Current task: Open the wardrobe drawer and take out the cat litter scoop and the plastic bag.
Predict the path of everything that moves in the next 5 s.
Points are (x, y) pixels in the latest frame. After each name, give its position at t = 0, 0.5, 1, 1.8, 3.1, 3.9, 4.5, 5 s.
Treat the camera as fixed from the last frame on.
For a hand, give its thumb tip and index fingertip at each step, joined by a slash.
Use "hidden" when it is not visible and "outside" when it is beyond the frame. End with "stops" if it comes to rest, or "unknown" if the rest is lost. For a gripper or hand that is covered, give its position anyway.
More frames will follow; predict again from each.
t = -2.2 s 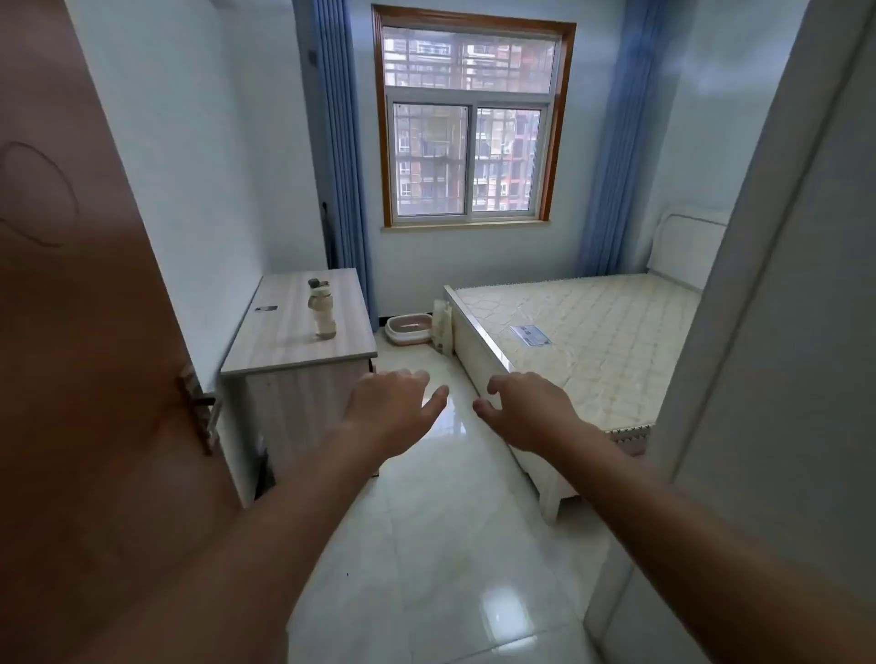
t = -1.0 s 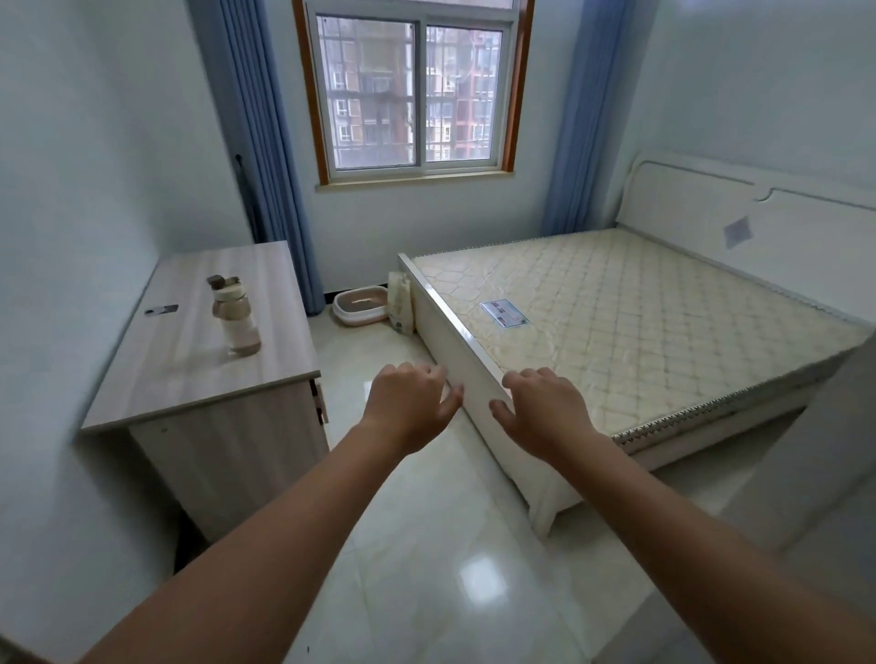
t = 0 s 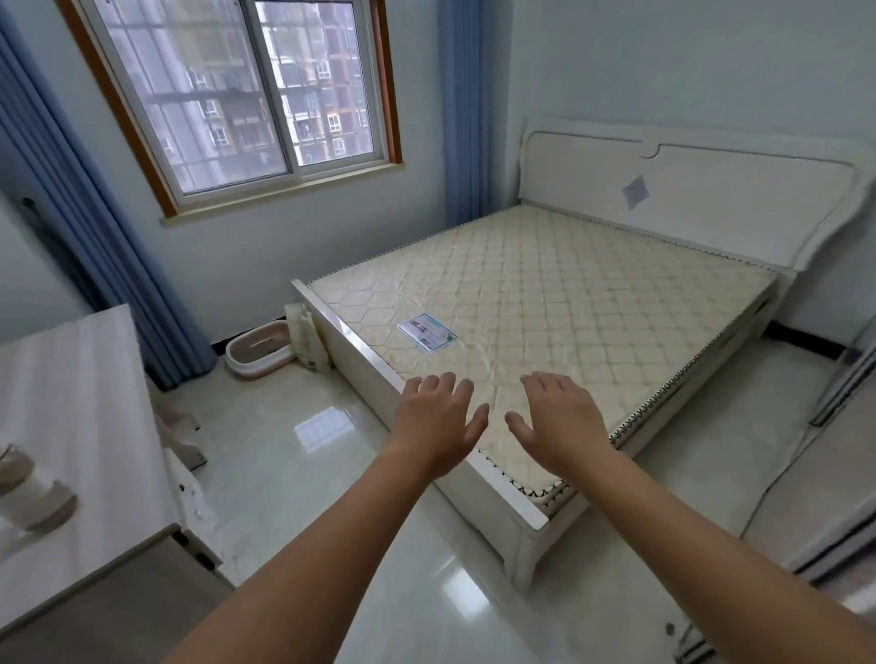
left hand: (485, 403)/(461, 394) (553, 340)/(545, 335) (670, 324)/(650, 329) (720, 289)/(699, 293) (793, 209)/(775, 220) outside/(870, 204) outside outside
right hand: (508, 408)/(522, 375) (578, 362)/(603, 347) (696, 353)/(722, 355) (743, 307)/(762, 313) (808, 220)/(819, 225) outside outside outside

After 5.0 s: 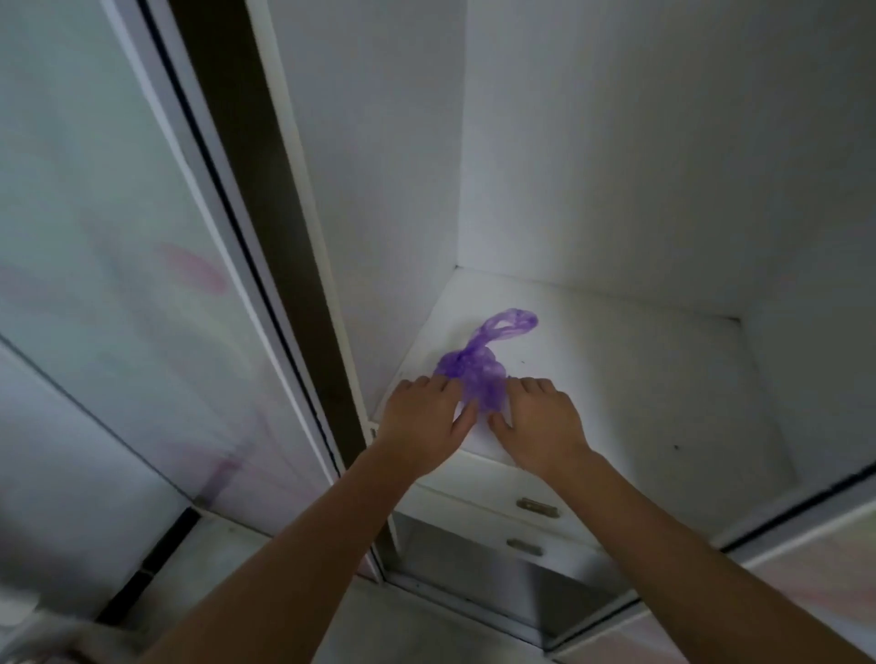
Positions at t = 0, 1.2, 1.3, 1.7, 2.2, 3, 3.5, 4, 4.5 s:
pastel patterned sliding wardrobe door: (780, 589) (780, 589) (780, 589) (780, 589) (780, 589) outside outside outside outside
left hand: (473, 398)/(458, 389) (601, 471)/(595, 455) (624, 484)/(615, 469) (689, 545)/(700, 513) (637, 524)/(645, 510) (617, 512)/(648, 503) (649, 523)/(680, 518) (692, 535)/(717, 530) (698, 538)/(728, 531)
right hand: (491, 406)/(502, 390) (617, 501)/(660, 496) (637, 519)/(677, 518) (697, 572)/(766, 592) (692, 567)/(794, 603) (714, 554)/(788, 586) (741, 567)/(827, 598) outside outside

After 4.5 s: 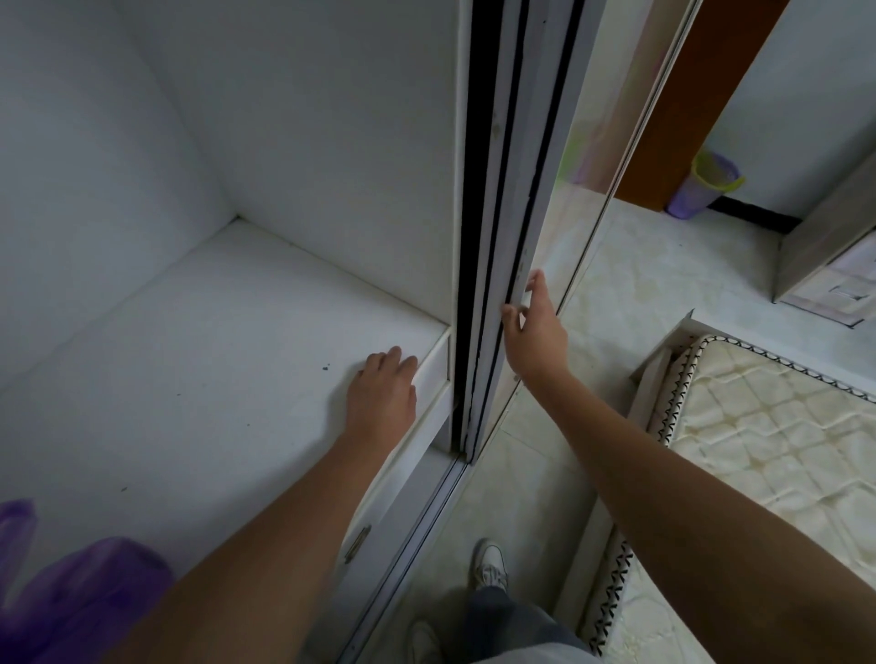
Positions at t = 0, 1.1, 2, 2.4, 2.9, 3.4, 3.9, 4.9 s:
pastel patterned sliding wardrobe door: (582, 178) (592, 515) stops
left hand: (402, 400)/(405, 372) (355, 407)/(343, 407) (150, 482)/(139, 471) (250, 560)/(232, 550) (285, 527)/(270, 519) (267, 522)/(258, 507) (263, 576)/(255, 540) (268, 562)/(256, 529)
right hand: (505, 304)/(535, 269) (416, 395)/(428, 375) (205, 465)/(216, 429) (273, 532)/(275, 501) (323, 495)/(321, 464) (305, 500)/(320, 470) (328, 576)/(348, 548) (331, 537)/(328, 546)

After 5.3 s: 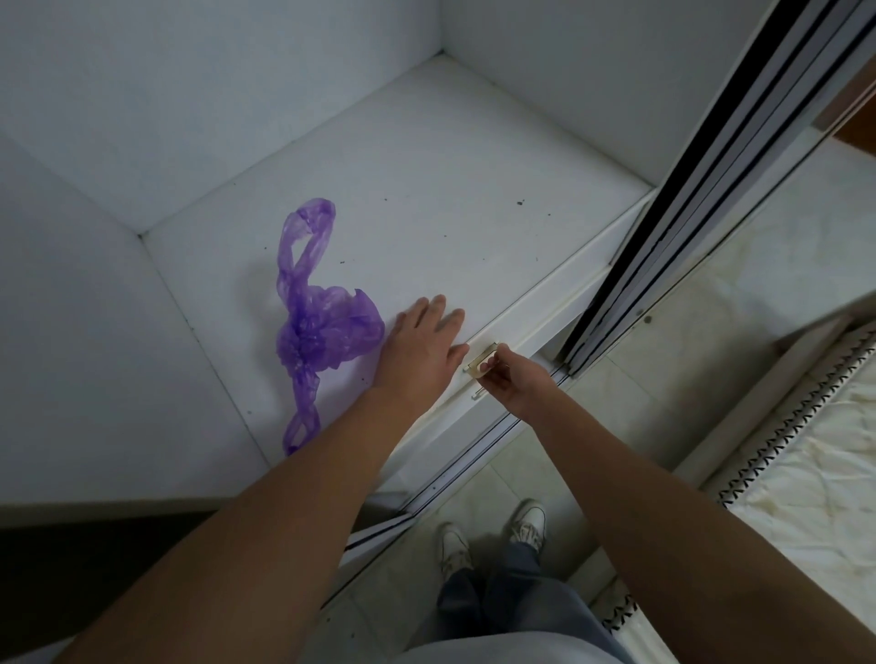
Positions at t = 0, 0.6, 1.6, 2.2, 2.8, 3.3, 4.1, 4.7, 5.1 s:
white drawer with gold handle: (480, 359) (530, 410) (480, 356) stops
white drawer with gold handle: (478, 393) (478, 393) (478, 393) (478, 393) (486, 390) (493, 398) (531, 443) stops
left hand: (461, 340)/(456, 310) (456, 343)/(449, 313) (461, 341)/(454, 310) (462, 340)/(451, 313) (460, 341)/(447, 314) (460, 340)/(447, 310) (462, 343)/(448, 314) (513, 409)/(515, 398) (507, 418)/(497, 407)
right hand: (494, 348)/(487, 358) (544, 405)/(539, 415) (484, 339)/(483, 354) (501, 391)/(498, 394) (493, 384)/(489, 388) (504, 385)/(498, 398) (550, 435)/(543, 447) stops

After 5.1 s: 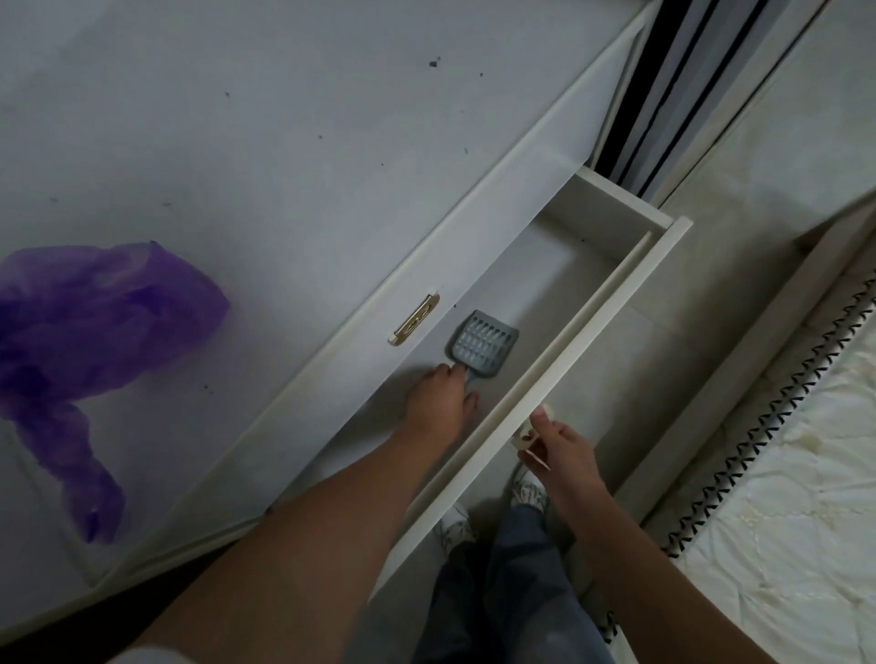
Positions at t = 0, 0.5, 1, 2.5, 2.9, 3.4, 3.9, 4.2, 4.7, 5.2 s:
gray-blue cat litter scoop: (479, 350) (492, 361) (485, 341) (432, 175) (434, 174) (435, 170) stops
white drawer with gold handle: (513, 418) (516, 410) (516, 416) (508, 415) (500, 407) (457, 360) (436, 349) stops
left hand: (474, 389)/(462, 376) (466, 391)/(459, 386) (468, 389)/(462, 385) (375, 236)/(361, 229) (377, 237)/(364, 227) (380, 234)/(364, 224) (373, 233)/(363, 227) (372, 235)/(360, 229) (375, 236)/(362, 230) (380, 235)/(367, 230)
right hand: (534, 412)/(526, 426) (533, 411)/(525, 427) (533, 410)/(527, 427) (532, 408)/(525, 423) (521, 399)/(513, 413) (471, 354)/(462, 370) (442, 330)/(437, 349) (436, 326)/(441, 342) (461, 333)/(453, 337) (437, 343)/(426, 334)

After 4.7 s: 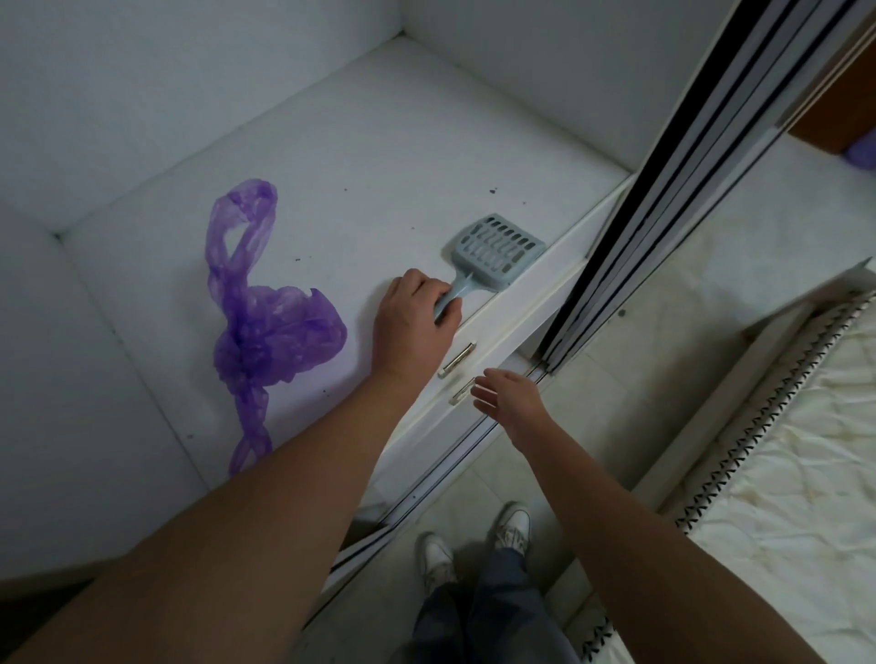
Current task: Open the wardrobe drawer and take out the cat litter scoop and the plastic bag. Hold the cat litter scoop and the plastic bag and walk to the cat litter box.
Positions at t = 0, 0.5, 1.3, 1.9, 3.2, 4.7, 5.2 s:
purple plastic bag: (270, 335) (270, 335) (270, 335) (270, 335) (306, 313) (608, 278) (865, 272)
gray-blue cat litter scoop: (489, 259) (489, 258) (488, 261) (488, 263) (494, 265) (694, 234) outside
left hand: (451, 300)/(441, 294) (453, 299)/(443, 294) (452, 302)/(441, 296) (450, 305)/(431, 286) (323, 349)/(267, 318) (595, 296)/(583, 271) (844, 277)/(857, 235)
right hand: (488, 374)/(481, 377) (466, 381)/(456, 373) (470, 368)/(462, 368) (497, 329)/(498, 321) (462, 318)/(476, 328) (683, 319)/(678, 312) outside

